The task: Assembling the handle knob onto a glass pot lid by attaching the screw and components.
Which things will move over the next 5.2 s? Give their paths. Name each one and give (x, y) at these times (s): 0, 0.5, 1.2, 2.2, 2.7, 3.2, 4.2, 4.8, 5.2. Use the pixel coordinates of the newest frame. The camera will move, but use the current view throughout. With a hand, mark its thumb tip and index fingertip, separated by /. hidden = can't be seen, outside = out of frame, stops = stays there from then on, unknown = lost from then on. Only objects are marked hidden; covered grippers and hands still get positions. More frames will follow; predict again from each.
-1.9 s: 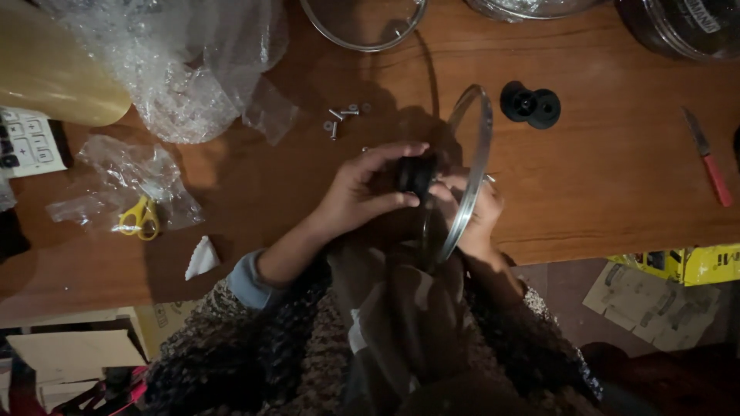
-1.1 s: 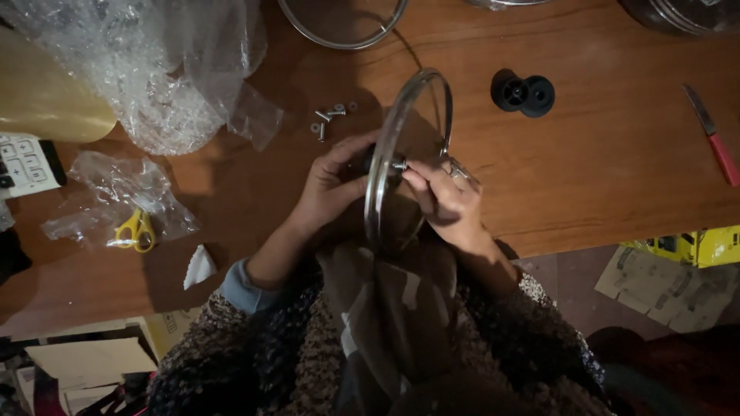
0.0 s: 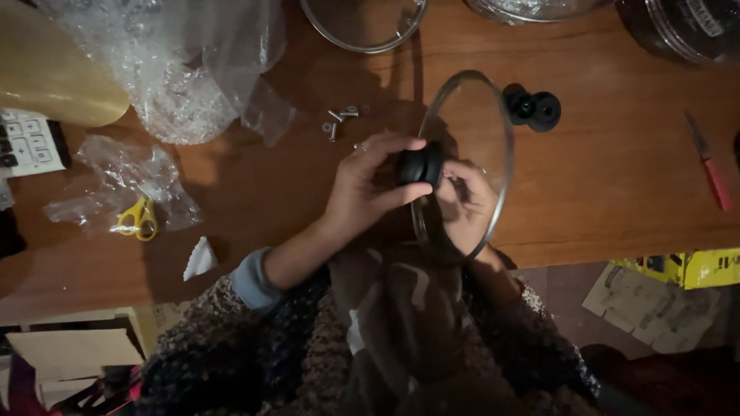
glass pot lid with metal rim: (462, 166) (468, 173) (440, 168) (433, 173) (425, 174) stops
black lid knob: (419, 166) (434, 168) (429, 170) (419, 167) (422, 168) (421, 165) (422, 170) stops
left hand: (424, 189)/(419, 143) (430, 193)/(422, 143) (420, 192)/(414, 143) (418, 196)/(409, 137) (423, 192)/(422, 136) (420, 194)/(429, 134) (413, 191)/(436, 157) (418, 190)/(434, 170) (411, 189)/(433, 161)
right hand: (434, 183)/(438, 167) (450, 182)/(455, 170) (442, 180)/(435, 173) (441, 179)/(425, 169) (430, 183)/(421, 166) (430, 179)/(419, 169) stops

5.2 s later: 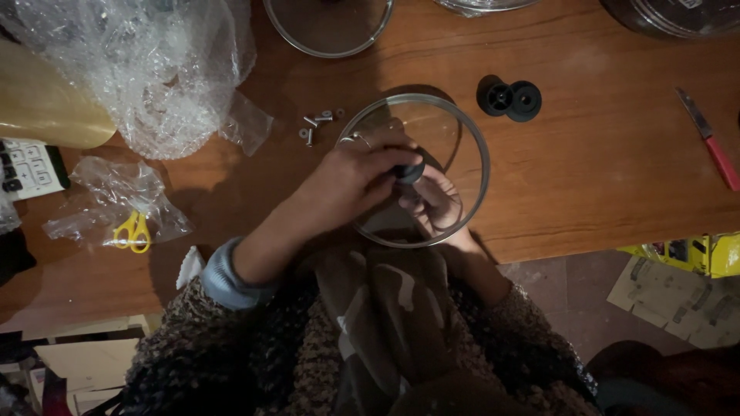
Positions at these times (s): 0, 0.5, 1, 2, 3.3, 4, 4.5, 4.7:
left hand: (396, 185)/(415, 155) (398, 179)/(407, 149) (398, 183)/(408, 158) (408, 170)/(410, 131) (410, 183)/(431, 136) (416, 193)/(446, 139) (411, 181)/(427, 121) (412, 183)/(444, 149)

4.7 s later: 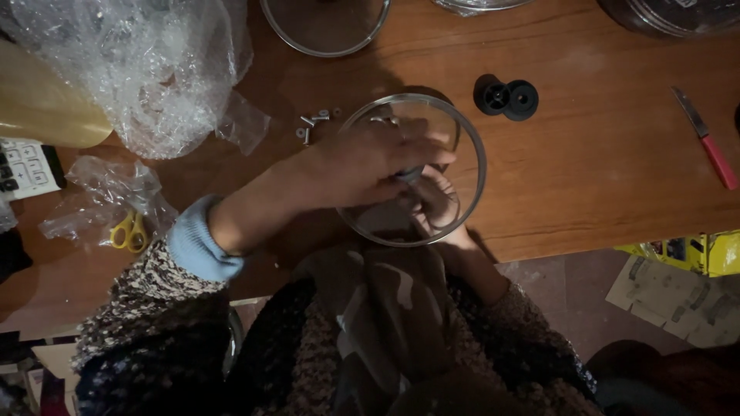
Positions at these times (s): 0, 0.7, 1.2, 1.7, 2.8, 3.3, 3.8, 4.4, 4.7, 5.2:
glass pot lid with metal rim: (409, 170) (405, 169) (412, 171) (436, 171) (472, 179) (485, 176) (426, 164) (389, 125) (404, 122) (381, 115)
black lid knob: (407, 171) (405, 164) (411, 167) (418, 160) (408, 175) (424, 190) (413, 181) (421, 150) (442, 151) (425, 138)
left hand: (414, 182)/(447, 148) (413, 192)/(430, 155) (400, 184)/(411, 152) (409, 191)/(422, 138) (391, 205)/(395, 139) (403, 229)/(421, 175) (396, 216)/(391, 138) (347, 168)/(381, 128) (386, 205)/(397, 161) (381, 211)/(379, 153)
right hand: (417, 178)/(412, 170) (415, 183)/(414, 172) (416, 190)/(411, 164) (428, 176)/(419, 166) (428, 181)/(439, 175) (450, 193)/(457, 184) (524, 162)/(419, 173) (503, 164)/(540, 103) (425, 185)/(446, 144) (482, 143)/(433, 140)

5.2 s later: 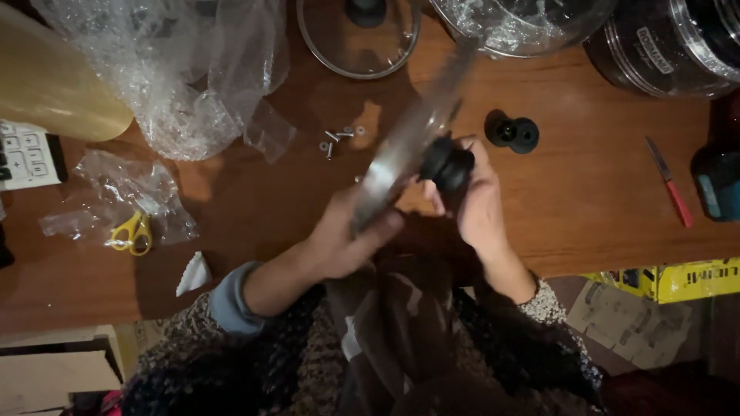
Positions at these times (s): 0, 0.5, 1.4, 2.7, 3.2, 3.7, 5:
glass pot lid with metal rim: (414, 139) (405, 135) (410, 143) (423, 175) (421, 178) (417, 174) (448, 175)
black lid knob: (446, 164) (436, 163) (438, 173) (422, 179) (417, 179) (413, 178) (412, 171)
left hand: (400, 228)/(410, 174) (389, 206)/(398, 166) (388, 213)/(401, 177) (402, 249)/(406, 175) (357, 183)/(408, 158) (357, 191)/(405, 154) (398, 248)/(398, 150)
right hand: (501, 176)/(452, 167) (432, 190)/(466, 142) (435, 202)/(483, 134) (441, 180)/(418, 184) (430, 181)/(408, 178) (507, 194)/(516, 184) (433, 191)/(437, 183)

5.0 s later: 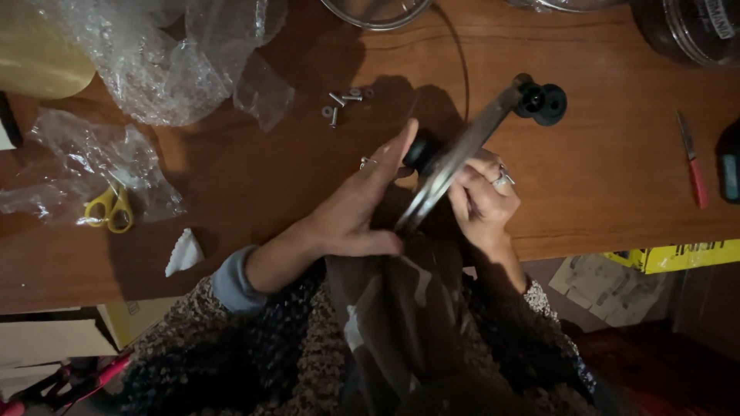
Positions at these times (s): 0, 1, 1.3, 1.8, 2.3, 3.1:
glass pot lid with metal rim: (460, 157) (460, 165) (464, 165) (472, 175) (466, 174) (486, 178)
black lid knob: (423, 154) (425, 161) (427, 162) (430, 167) (429, 167) (451, 178)
left hand: (405, 238)/(408, 129) (402, 177)/(408, 148) (404, 179)/(410, 150) (404, 187)/(412, 158) (406, 186)/(412, 159) (421, 203)/(428, 182)
right hand: (441, 172)/(446, 164) (444, 173)/(449, 164) (442, 171)/(455, 164) (438, 177)/(450, 169) (443, 180)/(453, 174) (455, 188)/(457, 183)

